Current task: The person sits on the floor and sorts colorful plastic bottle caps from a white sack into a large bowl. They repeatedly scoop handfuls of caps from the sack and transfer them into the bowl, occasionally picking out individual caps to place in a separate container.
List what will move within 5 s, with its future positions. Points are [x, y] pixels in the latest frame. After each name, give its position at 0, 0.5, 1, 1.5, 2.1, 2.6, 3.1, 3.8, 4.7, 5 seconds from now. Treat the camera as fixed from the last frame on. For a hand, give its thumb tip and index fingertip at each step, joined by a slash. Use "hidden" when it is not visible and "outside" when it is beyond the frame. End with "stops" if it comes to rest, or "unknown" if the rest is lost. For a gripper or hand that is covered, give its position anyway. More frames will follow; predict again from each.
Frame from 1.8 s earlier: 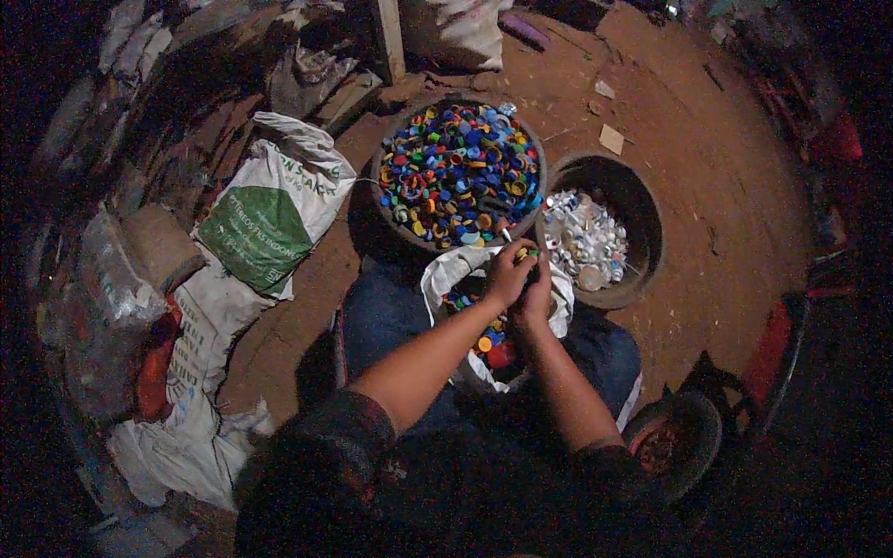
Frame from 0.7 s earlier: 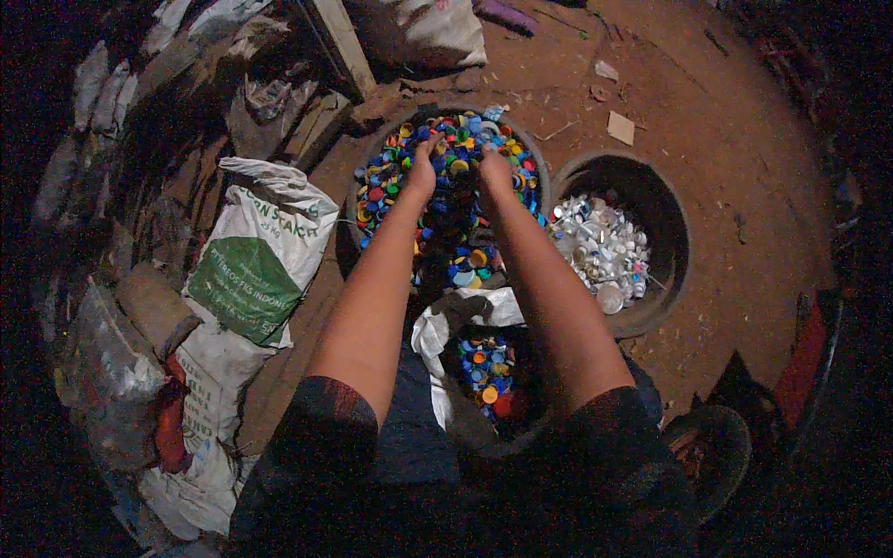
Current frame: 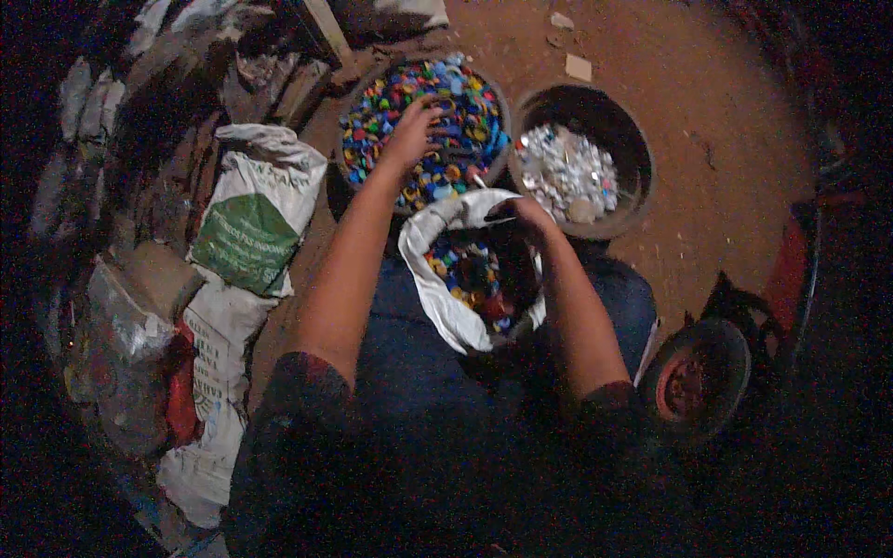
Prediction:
handful of colorful bottle caps: hidden hidden [455, 266] [468, 274] [500, 266] [503, 262] [524, 266] [477, 241] [498, 214] [519, 221]
white bottle cap: hidden hidden hidden hidden hidden hidden [534, 277] [481, 247] [507, 228] [525, 235]
left hand: [432, 114]/[434, 105] [466, 235]/[465, 236] [438, 244]/[442, 247] [458, 257]/[466, 268] [490, 246]/[494, 253] [485, 235]/[488, 244] [459, 195]/[470, 203] [368, 129]/[371, 135] [467, 190]/[466, 181] [509, 209]/[500, 197]
right hand: [496, 203]/[488, 208] [488, 257]/[491, 241] [448, 279]/[448, 268] [470, 250]/[462, 264] [518, 238]/[500, 247] [525, 239]/[513, 250] [538, 235]/[518, 242] [483, 209]/[464, 220] [521, 184]/[490, 188] [540, 193]/[515, 199]

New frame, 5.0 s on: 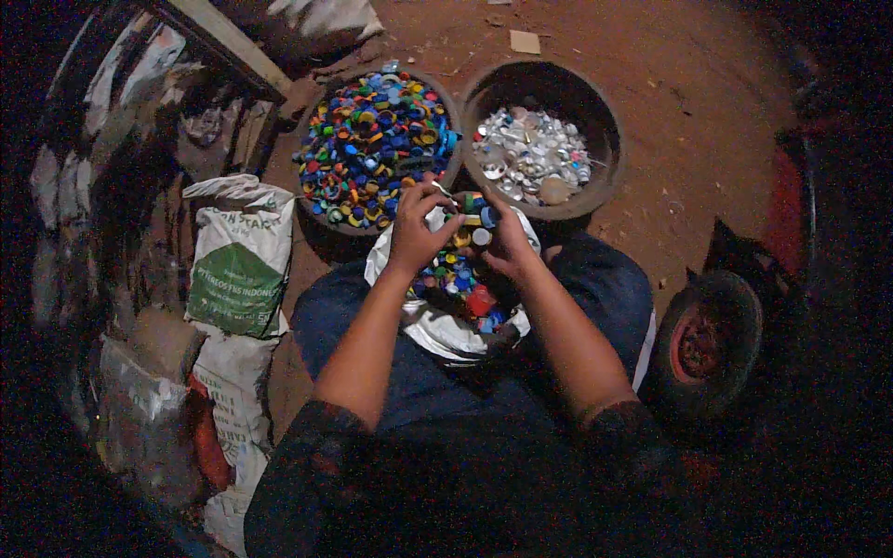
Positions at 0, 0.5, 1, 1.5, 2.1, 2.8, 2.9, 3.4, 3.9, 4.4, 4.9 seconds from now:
handful of colorful bottle caps: [473, 223] [485, 215] [485, 231] [483, 235] [482, 233] [477, 236] [475, 237] [476, 236] [458, 243] [472, 212] [474, 205]
white bottle cap: [481, 237] [483, 221] [481, 236] [480, 235] [479, 234] [468, 232] [467, 235] [459, 227] [497, 164] hidden hidden
left hand: [458, 215]/[447, 204] [483, 232]/[469, 215] [480, 248]/[476, 229] [475, 245]/[475, 225] [476, 244]/[472, 220] [465, 242]/[456, 218] [463, 245]/[456, 220] [457, 229]/[446, 204] [494, 169]/[477, 154] [475, 220]/[464, 203] [481, 246]/[486, 225]
right hand: [489, 189]/[464, 202] [502, 187]/[478, 198] [489, 197]/[474, 215] [485, 203]/[475, 214] [484, 205]/[475, 213] [476, 214]/[465, 223] [473, 217]/[463, 227] [475, 215]/[465, 223] [457, 221]/[447, 229] [484, 185]/[468, 188] [490, 183]/[474, 189]

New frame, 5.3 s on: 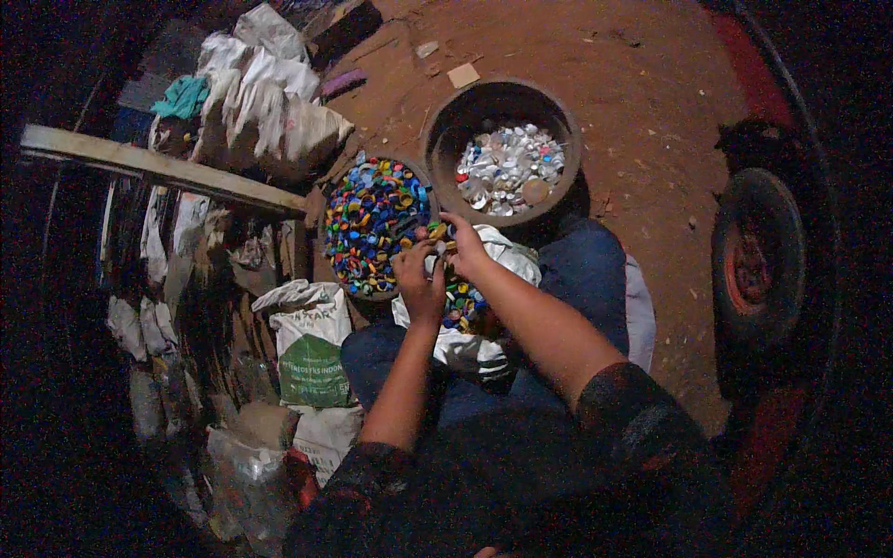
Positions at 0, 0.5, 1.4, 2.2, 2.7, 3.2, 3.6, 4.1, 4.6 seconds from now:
handful of colorful bottle caps: [441, 236] [452, 253] [455, 285] [339, 208] hidden hidden hidden hidden hidden
white bottle cap: [440, 248] [444, 183] hidden hidden hidden hidden hidden hidden hidden
left hand: [443, 258]/[432, 247] [442, 186]/[427, 177] [392, 254]/[385, 254] [338, 277]/[347, 277] [348, 266]/[362, 264] [397, 246]/[405, 247] [464, 296]/[457, 295] [465, 301]/[471, 307] [467, 286]/[477, 291]
right hand: [443, 216]/[432, 225] [441, 228]/[429, 233] [441, 261]/[438, 272] [332, 214]/[335, 197] [365, 195]/[369, 185] [479, 259]/[481, 254] [499, 286]/[504, 280] [464, 291]/[474, 283] [472, 276]/[469, 286]

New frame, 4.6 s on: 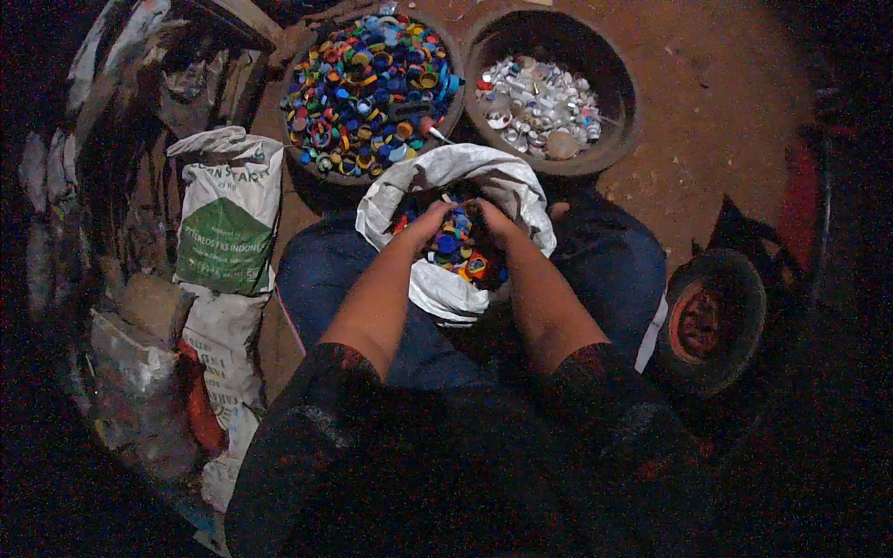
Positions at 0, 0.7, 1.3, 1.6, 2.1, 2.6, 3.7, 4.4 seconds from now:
handful of colorful bottle caps: [456, 229] [463, 227] [460, 216] [457, 210] [455, 210] [458, 209] [440, 181] [456, 175]
left hand: [454, 207]/[458, 215] [446, 221]/[450, 222] [450, 210]/[445, 200] [438, 199]/[437, 193] [429, 199]/[436, 187] [419, 188]/[430, 194] [399, 166]/[416, 172] [412, 174]/[418, 178]
right hand: [469, 200]/[458, 209] [479, 217]/[474, 207] [483, 204]/[470, 197] [488, 196]/[472, 190] [485, 186]/[469, 191] [496, 184]/[478, 186] [465, 166]/[442, 161] [474, 164]/[455, 163]

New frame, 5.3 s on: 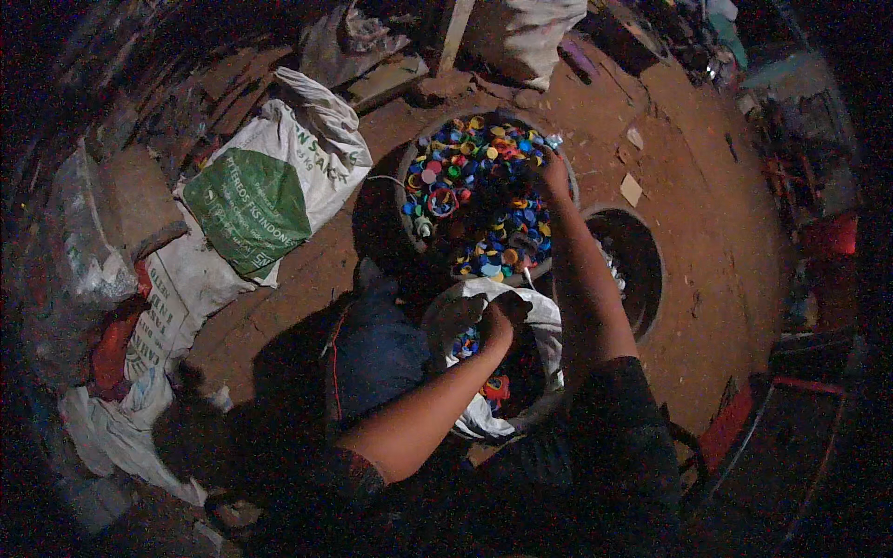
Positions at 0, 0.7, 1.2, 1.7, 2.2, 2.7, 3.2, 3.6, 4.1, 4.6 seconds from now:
small bunch of bottle caps: hidden [541, 318] [556, 338] [545, 333] [552, 297] [556, 272] hidden hidden hidden hidden
left hand: [526, 305]/[520, 307] [530, 292]/[551, 296] [550, 308]/[576, 309] [555, 313]/[559, 285] [566, 297]/[568, 297] [539, 292]/[539, 293] [513, 283]/[516, 285] [518, 286]/[514, 293] [500, 298]/[492, 298] [505, 296]/[499, 297]
right hand: [527, 167]/[539, 148] [586, 338]/[564, 327] [583, 328]/[563, 309] [562, 324]/[544, 311] [550, 316]/[538, 308] [564, 252]/[552, 254] [564, 272]/[555, 268] [502, 362]/[495, 355] [469, 360]/[492, 334] [457, 365]/[460, 337]

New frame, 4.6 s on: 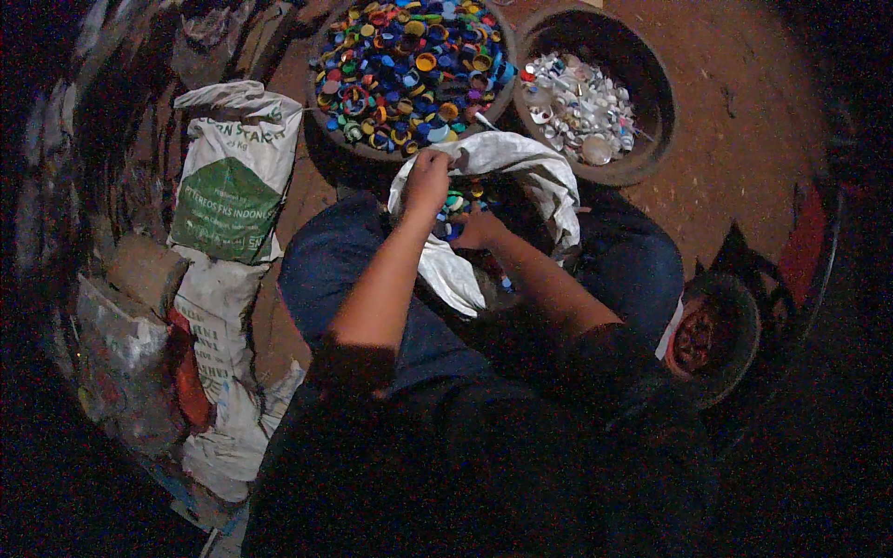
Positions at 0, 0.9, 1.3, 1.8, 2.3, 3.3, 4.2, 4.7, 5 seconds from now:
handful of colorful bottle caps: [462, 213] [540, 210] [550, 214] [535, 204] [525, 198] [466, 82] hidden hidden hidden
white bottle cap: hidden hidden hidden hidden hidden hidden [448, 145] [501, 162] [523, 148]
gold bottle cap: hidden [524, 209] [522, 190] hidden hidden hidden hidden hidden [493, 169]
left hand: [446, 155]/[447, 159] [500, 170]/[494, 166] [519, 197]/[518, 179] [486, 159]/[494, 165] [484, 158]/[489, 160] [411, 127]/[436, 127] [415, 130]/[440, 127] [467, 139]/[500, 140] [467, 135]/[500, 146]
right hand: [456, 246]/[452, 216] [537, 206]/[530, 202] [549, 193]/[535, 192] [546, 182]/[529, 184] [516, 219]/[505, 201] [449, 92]/[455, 79] [468, 115]/[475, 84] [504, 178]/[509, 145] [545, 146]/[532, 136]

